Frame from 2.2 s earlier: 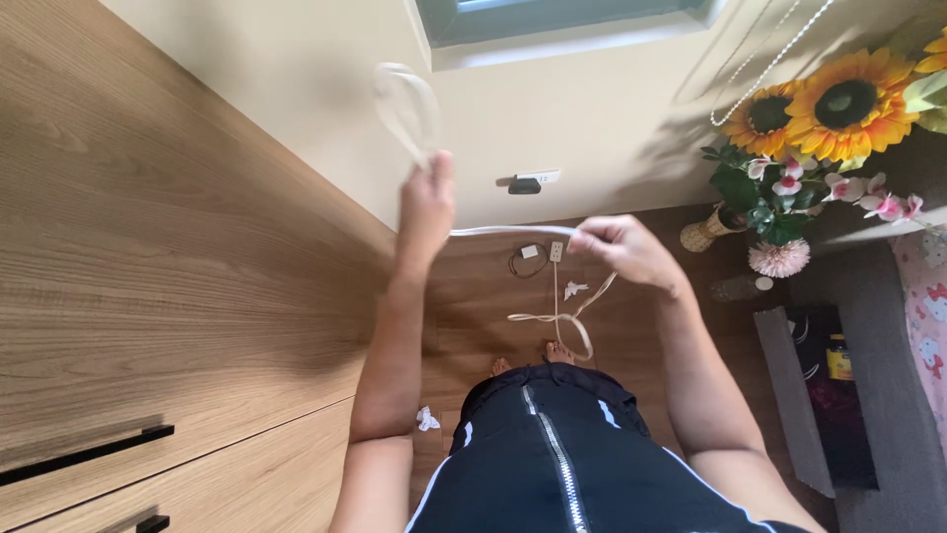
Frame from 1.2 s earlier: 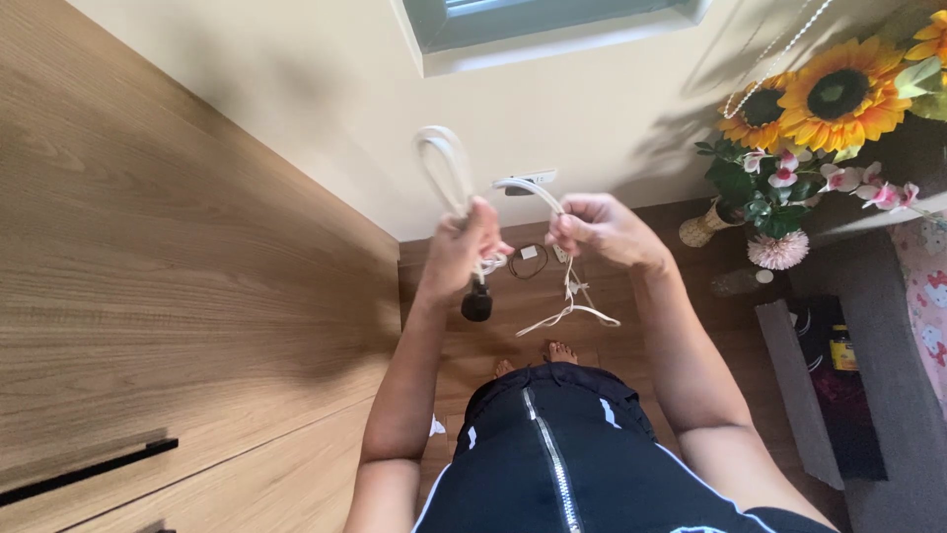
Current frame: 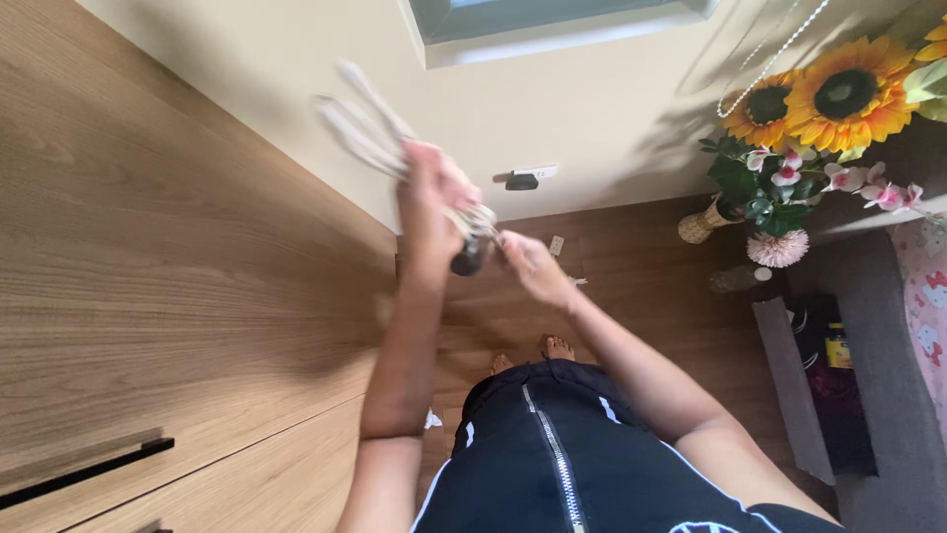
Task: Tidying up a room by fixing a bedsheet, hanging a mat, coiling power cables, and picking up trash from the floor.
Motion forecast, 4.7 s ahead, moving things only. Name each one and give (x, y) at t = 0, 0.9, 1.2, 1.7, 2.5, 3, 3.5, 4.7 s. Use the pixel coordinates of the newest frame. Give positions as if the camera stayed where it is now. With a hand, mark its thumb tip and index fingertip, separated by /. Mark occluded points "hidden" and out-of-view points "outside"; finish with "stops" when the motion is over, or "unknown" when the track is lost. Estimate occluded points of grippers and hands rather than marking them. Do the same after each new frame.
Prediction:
white extension cord with power strip: (422, 178) (385, 158) (340, 156) (506, 210) (489, 201) (499, 208) (492, 217) (516, 230)
left hand: (420, 139)/(442, 172) (346, 121)/(388, 160) (331, 130)/(369, 162) (530, 245)/(508, 244) (494, 214)/(513, 240) (536, 238)/(522, 232) (523, 228)/(531, 234) (532, 261)/(530, 262)
right hand: (509, 242)/(500, 265) (499, 255)/(506, 186) (528, 247)/(530, 260) (520, 195)/(525, 203) (563, 172)/(554, 181) (549, 178)/(536, 199) (526, 192)/(535, 180) (524, 252)/(514, 254)

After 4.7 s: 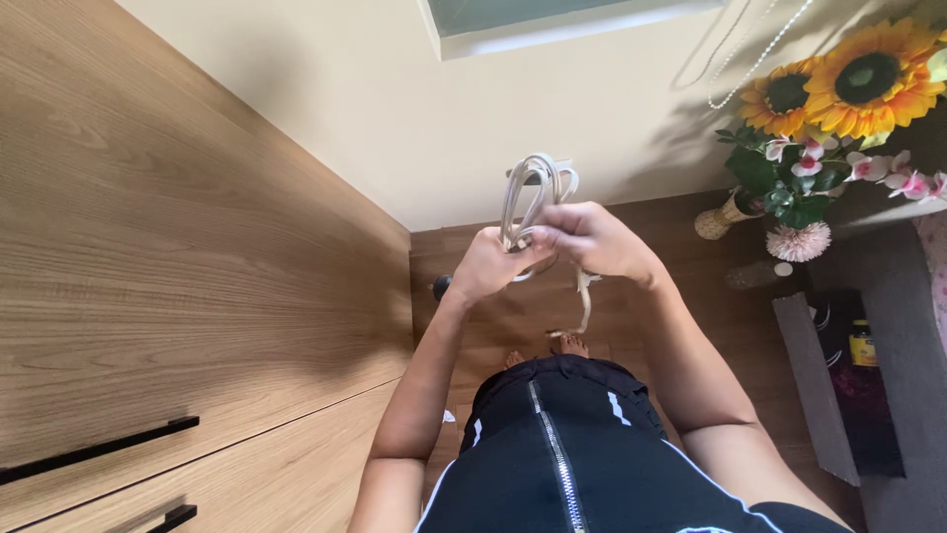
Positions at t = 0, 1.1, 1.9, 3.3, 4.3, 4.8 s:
white extension cord with power strip: (530, 215) (540, 221) (435, 167) (485, 205) (574, 208) (564, 290)
left hand: (545, 246)/(543, 248) (569, 245)/(567, 238) (461, 161)/(466, 187) (503, 185)/(521, 202) (539, 219)/(546, 206) (545, 278)/(519, 283)
right hand: (538, 235)/(527, 238) (572, 139)/(590, 145) (559, 261)/(562, 263) (555, 211)/(528, 190) (580, 172)/(571, 171) (582, 296)/(576, 298)

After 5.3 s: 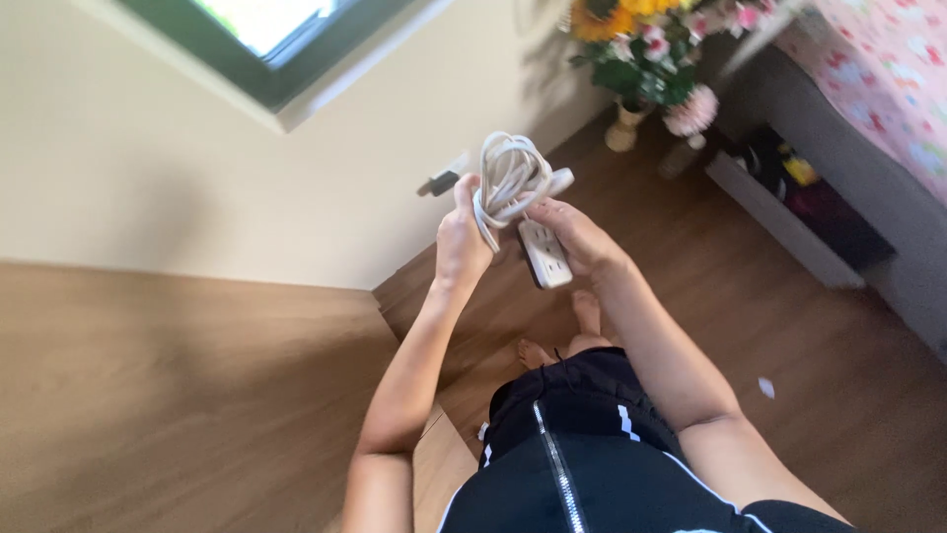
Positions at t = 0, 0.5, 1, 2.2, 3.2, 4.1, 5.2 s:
white extension cord with power strip: (511, 195) (692, 211) (872, 198) (842, 170) (781, 225) (813, 222) (813, 222)
left hand: (500, 213)/(476, 178) (666, 264)/(668, 195) (865, 212)/(832, 187) (816, 146)/(833, 162) (776, 228)/(770, 207) (644, 232)/(604, 231) (496, 274)/(483, 278)
right hand: (520, 211)/(502, 207) (678, 218)/(657, 221) (859, 206)/(831, 205) (876, 196)/(863, 173) (799, 237)/(814, 223) (698, 210)/(686, 190) (486, 241)/(474, 230)

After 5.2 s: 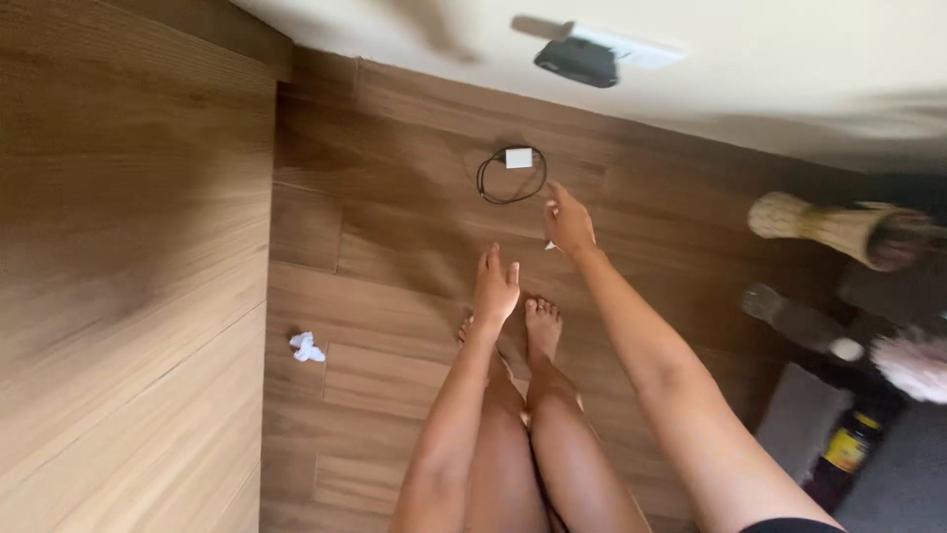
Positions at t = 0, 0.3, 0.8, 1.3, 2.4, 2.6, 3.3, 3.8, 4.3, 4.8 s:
white charger with black cable: (516, 161) (516, 161) (516, 224) (628, 377) outside outside outside outside outside outside
left hand: (515, 263)/(494, 243) (498, 251)/(484, 237) (494, 254)/(482, 245) (599, 373)/(582, 353) outside outside outside outside unknown
right hand: (549, 209)/(550, 177) (536, 198)/(528, 165) (514, 244)/(525, 224) (637, 425)/(636, 376) outside outside outside outside outside outside

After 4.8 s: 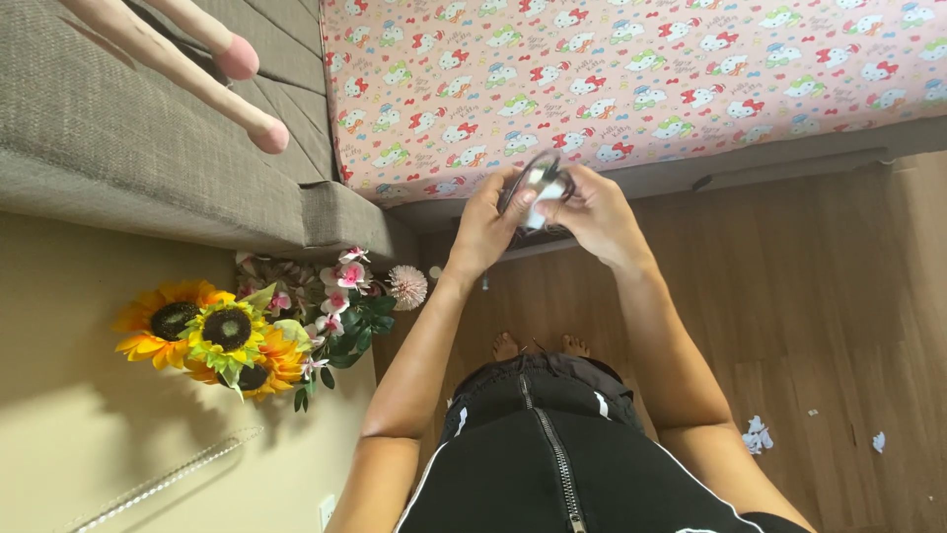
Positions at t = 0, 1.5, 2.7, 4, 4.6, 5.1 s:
white charger with black cable: (539, 194) (491, 203) (487, 245) hidden hidden hidden
clear plastic bottle with white cap: (440, 275) (440, 275) (440, 275) (440, 275) (439, 280) (499, 235)
left hand: (533, 192)/(524, 174) (470, 207)/(474, 199) (458, 266)/(458, 293) (451, 264)/(447, 261) (445, 299)/(435, 283) (504, 252)/(497, 234)
right hand: (540, 204)/(541, 186) (488, 200)/(490, 187) (529, 256)/(538, 249) (519, 250)/(515, 250) (466, 271)/(465, 271) (497, 264)/(506, 226)

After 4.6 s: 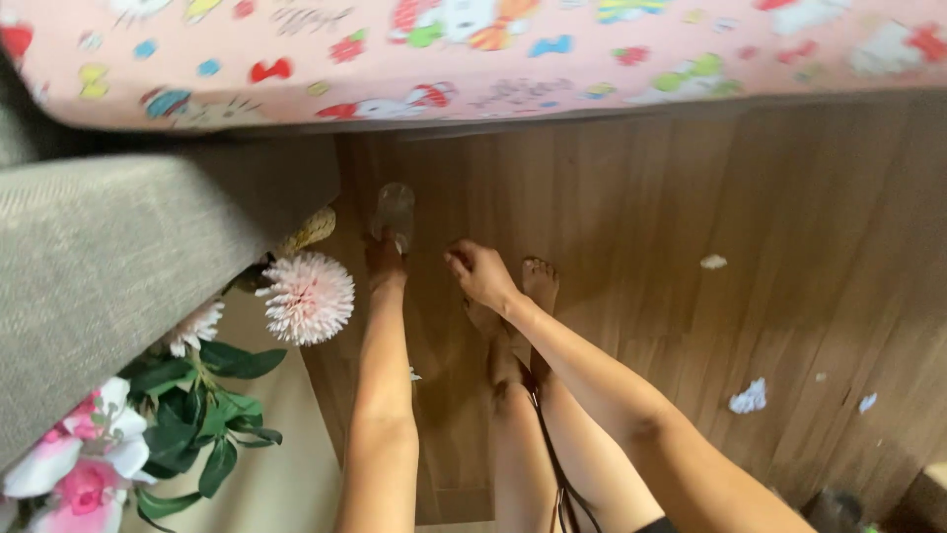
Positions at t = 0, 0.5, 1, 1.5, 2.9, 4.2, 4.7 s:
clear plastic bottle with white cap: (394, 218) (602, 402) hidden hidden outside outside outside
left hand: (405, 254)/(387, 225) (612, 476)/(600, 426) unknown
right hand: (450, 257)/(447, 250) (561, 424)/(617, 365) unknown

